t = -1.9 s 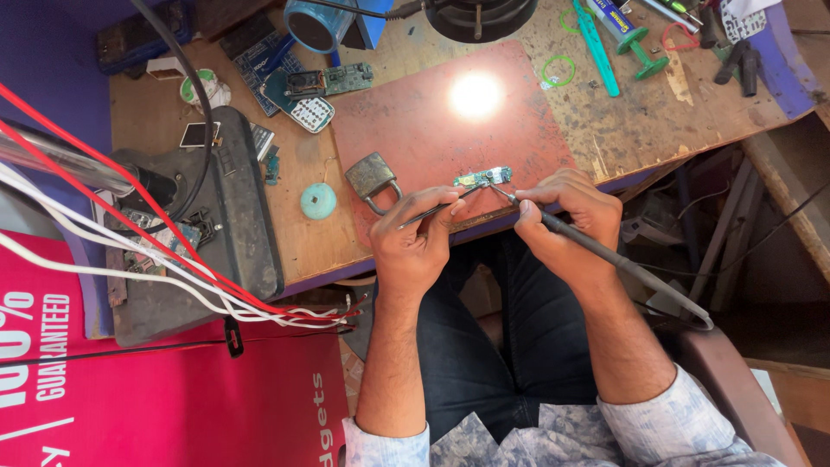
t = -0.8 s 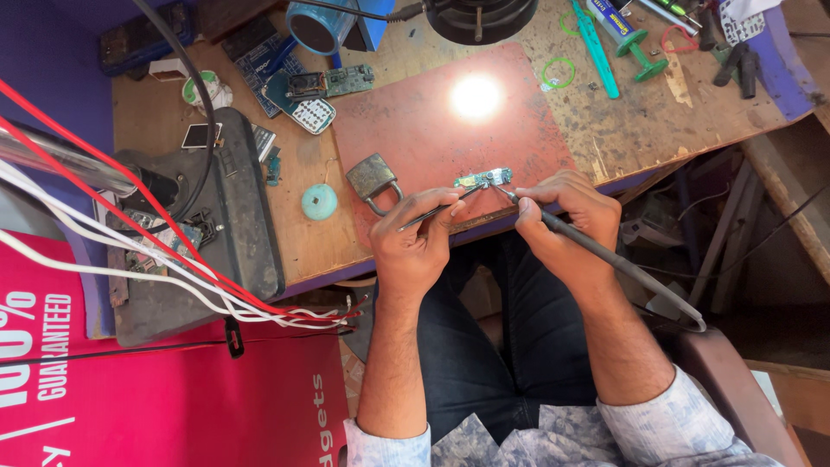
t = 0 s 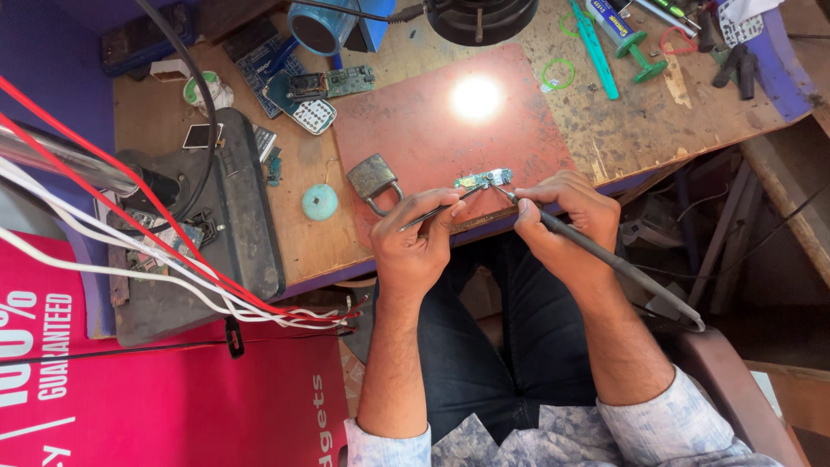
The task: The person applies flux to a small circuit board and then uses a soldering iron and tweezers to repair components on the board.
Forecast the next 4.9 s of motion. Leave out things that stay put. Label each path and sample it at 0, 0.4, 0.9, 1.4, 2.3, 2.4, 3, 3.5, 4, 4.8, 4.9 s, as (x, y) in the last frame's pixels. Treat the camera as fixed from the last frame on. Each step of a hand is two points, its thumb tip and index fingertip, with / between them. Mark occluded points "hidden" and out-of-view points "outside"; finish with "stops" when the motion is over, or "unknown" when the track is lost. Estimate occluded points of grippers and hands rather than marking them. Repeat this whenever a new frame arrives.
black soldering iron: (569, 233) (565, 237) (582, 223) (495, 204) (519, 195) (521, 195) (807, 206) (815, 236) (810, 235) stops
thin black tweezers: (440, 209) (441, 208) (431, 208) (397, 203) (399, 204) (400, 203) (560, 172) (732, 117) stops
left hand: (457, 203)/(452, 193) (458, 202)/(453, 194) (450, 200)/(443, 190) (416, 197)/(406, 187) (418, 197)/(409, 188) (420, 197)/(410, 188) (574, 173)/(570, 159) (751, 121)/(752, 110) stops
right hand: (524, 202)/(526, 196) (524, 208)/(523, 196) (556, 177)/(548, 163) (452, 205)/(482, 154) (494, 187)/(484, 147) (500, 186)/(489, 148) (800, 156)/(815, 146) (802, 179)/(802, 174) stops

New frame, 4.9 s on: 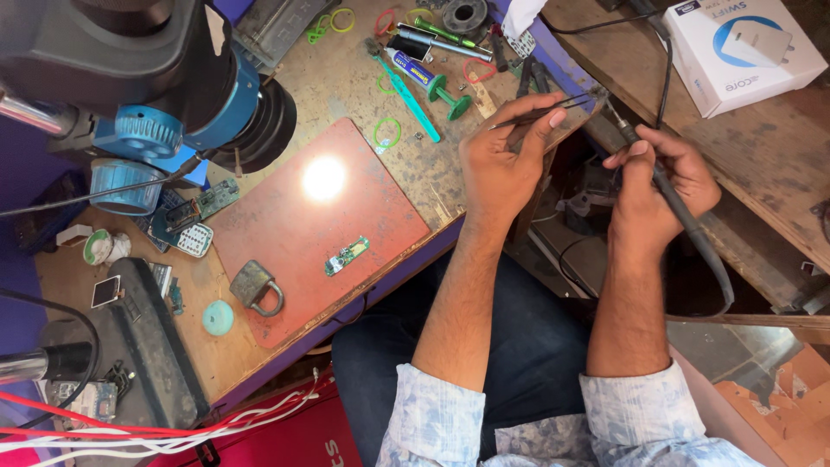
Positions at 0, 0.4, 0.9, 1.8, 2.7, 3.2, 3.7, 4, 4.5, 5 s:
black soldering iron: (665, 185) (664, 184) (668, 179) (427, 254) (413, 259) (415, 257) (411, 262) (414, 256) stops
thin black tweezers: (541, 112) (542, 110) (513, 116) (291, 275) stops
left hand: (555, 114)/(553, 99) (556, 114)/(554, 98) (527, 120)/(520, 101) (304, 267)/(293, 261) (307, 265)/(295, 259) stops
right hand: (641, 139)/(640, 132) (637, 139)/(636, 130) (642, 136)/(633, 128) (389, 244)/(382, 236) (377, 247)/(368, 237) (378, 246)/(368, 237) (373, 250)/(362, 241) (377, 246)/(366, 238) stops

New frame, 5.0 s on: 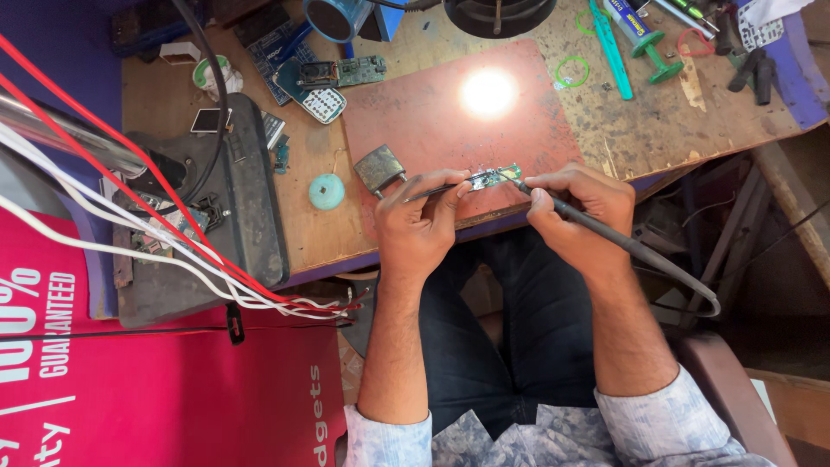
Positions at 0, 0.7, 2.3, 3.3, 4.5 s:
black soldering iron: (577, 217) (571, 219) (579, 223) outside outside
thin black tweezers: (445, 187) (444, 185) (452, 185) (473, 184) (620, 133)
left hand: (464, 184)/(458, 174) (464, 182)/(458, 172) (483, 183)/(482, 176) (496, 179)/(489, 166) (641, 136)/(638, 121)
right hand: (537, 191)/(532, 179) (532, 192)/(527, 177) (535, 198)/(529, 194) outside outside

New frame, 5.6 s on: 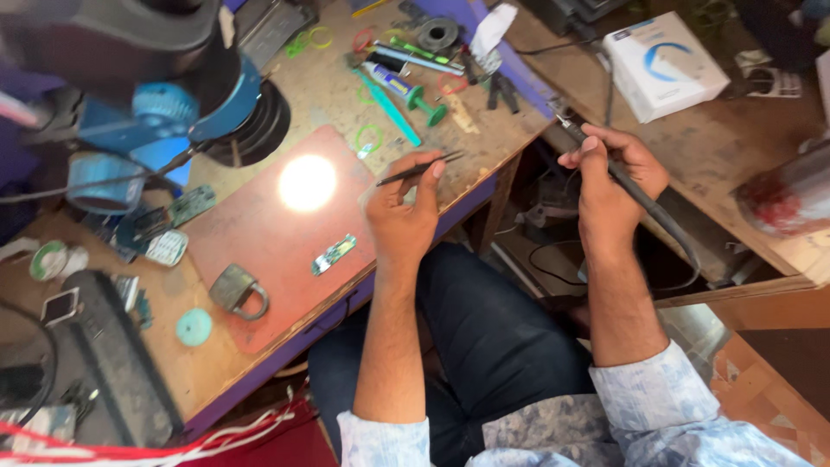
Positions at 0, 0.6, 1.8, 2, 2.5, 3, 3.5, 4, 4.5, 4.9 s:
black soldering iron: (620, 175) (409, 244) (399, 249) (400, 252) (406, 248) (403, 249) (403, 248) (408, 249) (390, 256) (409, 244)
thin black tweezers: (419, 169) (268, 289) (269, 286) (269, 286) (269, 287) (268, 288) (267, 289) (261, 298) (270, 292) (259, 292)
left hand: (438, 166)/(429, 156) (280, 276)/(268, 271) (288, 273)/(275, 268) (288, 273)/(276, 268) (289, 273)/(276, 269) (288, 274)/(276, 270) (286, 274)/(275, 271) (279, 281)/(270, 276) (305, 277)/(303, 273) (281, 271)/(276, 267)
right hand: (589, 137)/(583, 131) (367, 238)/(361, 229) (360, 247)/(354, 240) (360, 249)/(349, 241) (365, 244)/(355, 237) (362, 246)/(351, 239) (362, 245)/(353, 238) (359, 250)/(351, 242) (348, 262)/(344, 255) (357, 247)/(351, 241)

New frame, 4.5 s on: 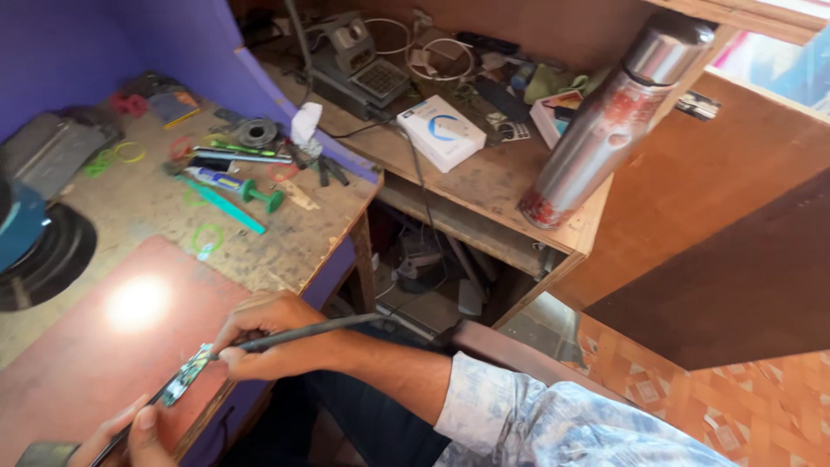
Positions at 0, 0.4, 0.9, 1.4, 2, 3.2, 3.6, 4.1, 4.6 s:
black soldering iron: (275, 340) (292, 323) (289, 324) (286, 331) (291, 330) (428, 250) (471, 215) (458, 219) (457, 221)
thin black tweezers: (130, 427) (114, 429) (130, 409) (135, 411) (135, 414) (131, 410) (347, 204) (365, 193) (366, 193)
left hand: (175, 394)/(172, 391) (143, 394)/(136, 391) (154, 386)/(138, 381) (157, 388)/(142, 384) (155, 390)/(143, 385) (162, 377)/(147, 375) (357, 199)/(351, 192) (372, 191)/(367, 184) (373, 193)/(368, 186)
right hand: (228, 359)/(222, 353) (236, 342)/(228, 337) (243, 331)/(234, 324) (244, 338)/(234, 330) (249, 343)/(228, 337) (395, 224)/(394, 223) (440, 193)/(434, 186) (427, 195)/(425, 190) (424, 197)/(422, 190)

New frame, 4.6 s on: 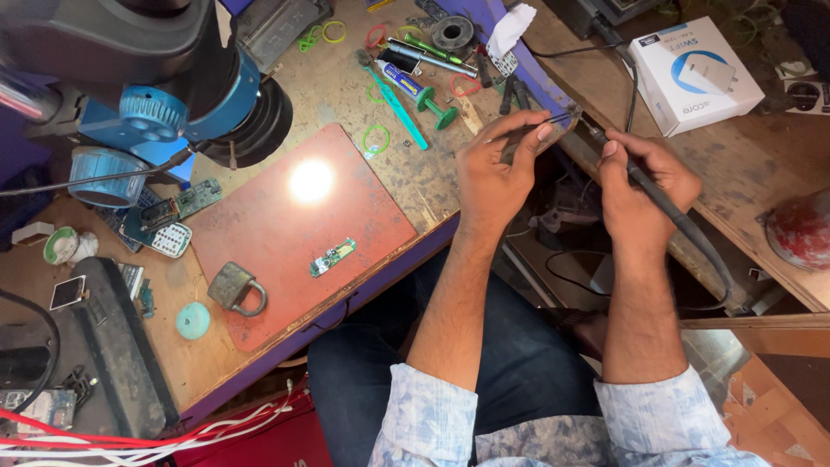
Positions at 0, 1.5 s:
black soldering iron: (648, 185) (509, 217)
thin black tweezers: (534, 125) (267, 288)
left hand: (543, 126)/(539, 116) (285, 273)/(274, 272)
right hand: (612, 142)/(613, 132) (485, 207)/(468, 208)

